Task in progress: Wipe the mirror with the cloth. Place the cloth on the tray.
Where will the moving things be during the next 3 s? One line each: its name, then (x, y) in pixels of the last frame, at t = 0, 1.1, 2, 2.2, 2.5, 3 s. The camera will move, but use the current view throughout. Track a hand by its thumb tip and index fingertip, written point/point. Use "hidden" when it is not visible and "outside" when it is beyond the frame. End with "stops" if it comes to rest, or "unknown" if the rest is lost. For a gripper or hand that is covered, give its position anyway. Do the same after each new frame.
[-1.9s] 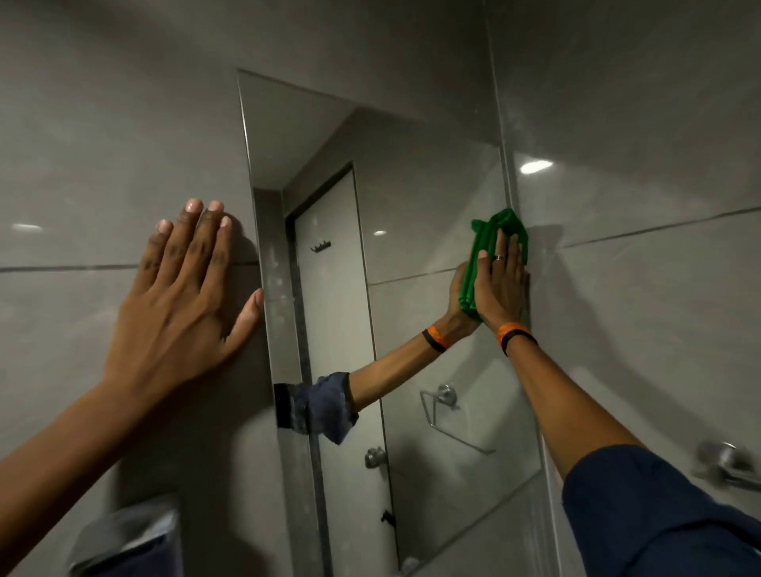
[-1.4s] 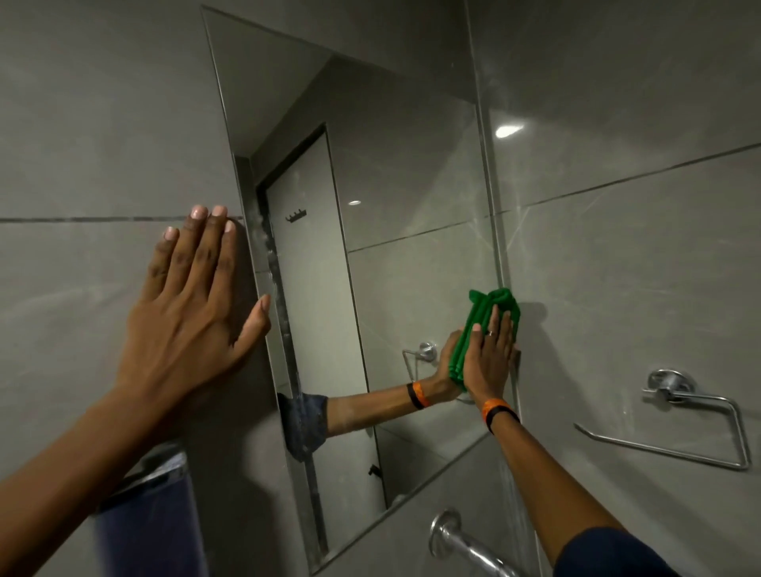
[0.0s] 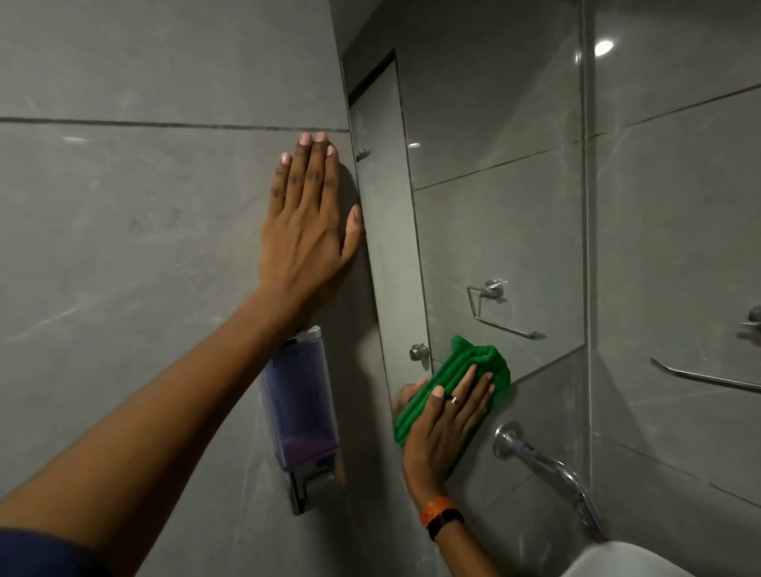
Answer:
green cloth: (454, 381) (399, 67) outside outside (23, 261) outside
left hand: (356, 204)/(322, 142) (291, 115)/(264, 62) outside outside outside outside
right hand: (438, 391)/(471, 373) (347, 34)/(399, 13) outside (66, 6)/outside (56, 281)/(24, 201) outside

